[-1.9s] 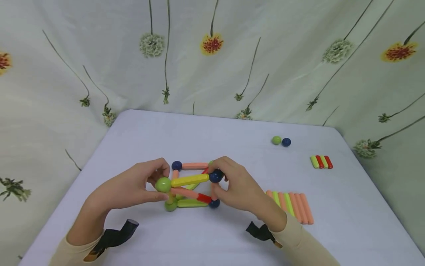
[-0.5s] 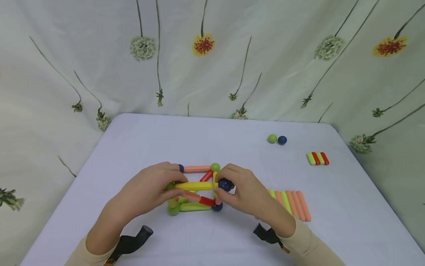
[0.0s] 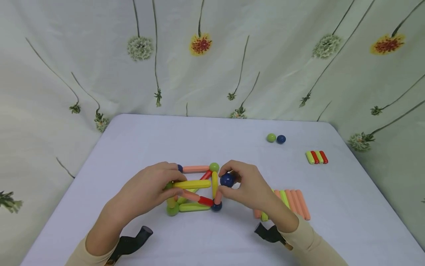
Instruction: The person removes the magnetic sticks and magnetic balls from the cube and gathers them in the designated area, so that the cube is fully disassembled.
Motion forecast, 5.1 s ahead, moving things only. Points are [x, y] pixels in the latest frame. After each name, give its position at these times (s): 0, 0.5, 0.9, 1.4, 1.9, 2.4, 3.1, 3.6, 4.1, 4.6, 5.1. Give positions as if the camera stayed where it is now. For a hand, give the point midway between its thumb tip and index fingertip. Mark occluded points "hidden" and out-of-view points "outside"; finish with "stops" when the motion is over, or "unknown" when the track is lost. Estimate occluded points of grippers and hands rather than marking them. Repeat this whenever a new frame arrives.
dark blue magnetic ball: [228, 180] [257, 158] [283, 148] [294, 141] [289, 140] stops
long pink magnetic stick: [218, 197] [218, 197] [218, 197] [218, 197] [218, 197] [218, 197] [218, 197] [224, 201] [230, 218] [268, 197] [308, 196]
left hand: [176, 190] [176, 192] [172, 193] [169, 195] [169, 195] [169, 193] stops
right hand: [211, 182] [244, 158] [272, 147] [282, 142] [280, 140] [282, 138] [269, 152] [214, 204] [223, 221] [261, 198] [298, 195]

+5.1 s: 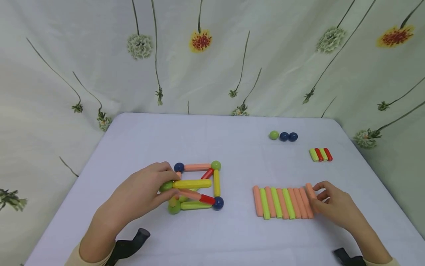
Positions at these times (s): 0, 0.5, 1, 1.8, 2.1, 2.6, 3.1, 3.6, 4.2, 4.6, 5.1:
long yellow magnetic stick: [193, 184] [191, 186] [184, 192] [201, 199] [208, 215] [275, 182] [319, 194] [318, 202] stops
right hand: [301, 194] [289, 187] [208, 184] [187, 203] [192, 213] [260, 182] [308, 193] [305, 192] [246, 177] [184, 195] [176, 199]

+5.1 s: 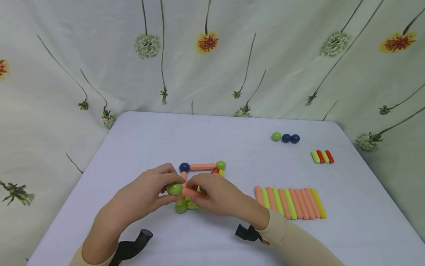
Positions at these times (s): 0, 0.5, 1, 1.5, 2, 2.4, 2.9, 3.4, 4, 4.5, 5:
long pink magnetic stick: [191, 191] [199, 185] [256, 168] [315, 179] [322, 203] stops
short red magnetic stick: [214, 196] [214, 196] [214, 196] [214, 196] [214, 196] [214, 196] [214, 196] [213, 201] [230, 198] [307, 180] [336, 170]
green magnetic ball: [175, 189] [174, 187] [174, 187] [174, 186] [175, 186] [175, 186] [174, 187] [174, 188] [175, 188] [179, 182] [180, 182]
long yellow magnetic stick: [180, 201] [180, 201] [180, 201] [180, 201] [180, 201] [180, 201] [180, 201] [180, 201] [183, 198] [186, 196] [187, 195]
left hand: [174, 194] [174, 192] [174, 192] [174, 192] [175, 191] [175, 191] [174, 192] [174, 194] [175, 193] [178, 188] [179, 187]
right hand: [181, 196] [189, 188] [244, 164] [302, 175] [309, 195] [299, 188] [219, 197] [204, 202] [222, 201] [295, 181] [325, 172]

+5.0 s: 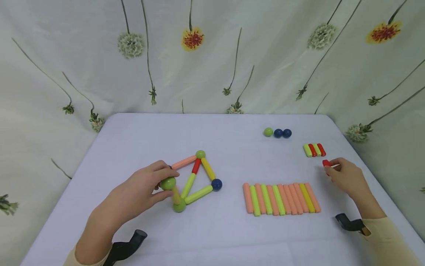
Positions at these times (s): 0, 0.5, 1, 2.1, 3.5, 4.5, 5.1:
short red magnetic stick: [326, 164] [329, 148] [324, 149] stops
green magnetic ball: [168, 183] [168, 181] [170, 181] [170, 180] [287, 131] [292, 132] [292, 132]
left hand: [167, 188] [167, 187] [169, 190] [171, 196] [172, 198] [172, 201] [171, 202]
right hand: [317, 166] [323, 151] [320, 146] [171, 182] [280, 131] [289, 135] [289, 134]

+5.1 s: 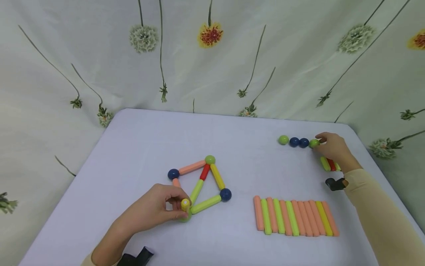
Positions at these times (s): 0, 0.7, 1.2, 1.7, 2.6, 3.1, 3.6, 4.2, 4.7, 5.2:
long yellow magnetic stick: [186, 205] [185, 205] [186, 208] [185, 209] [186, 231] [237, 194] [294, 186] [343, 209] [336, 219] [324, 219]
left hand: [180, 212] [179, 213] [179, 215] [178, 217] [180, 212] [173, 213] [172, 212] [172, 211] [171, 211] [176, 197]
right hand: [306, 143] [311, 142] [288, 143] [220, 175] [180, 212] [231, 194] [285, 187] [331, 207] [324, 210] [311, 211]

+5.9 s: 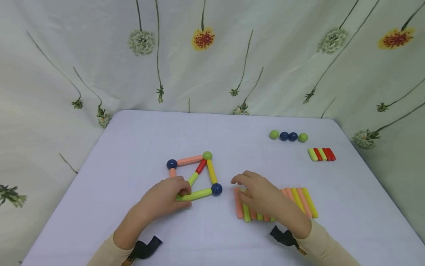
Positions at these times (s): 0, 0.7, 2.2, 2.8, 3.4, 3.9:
dark blue magnetic ball: [216, 189] [213, 196] [261, 152] [260, 134] stops
right hand: [227, 188] [202, 198] [249, 153] [249, 135] stops

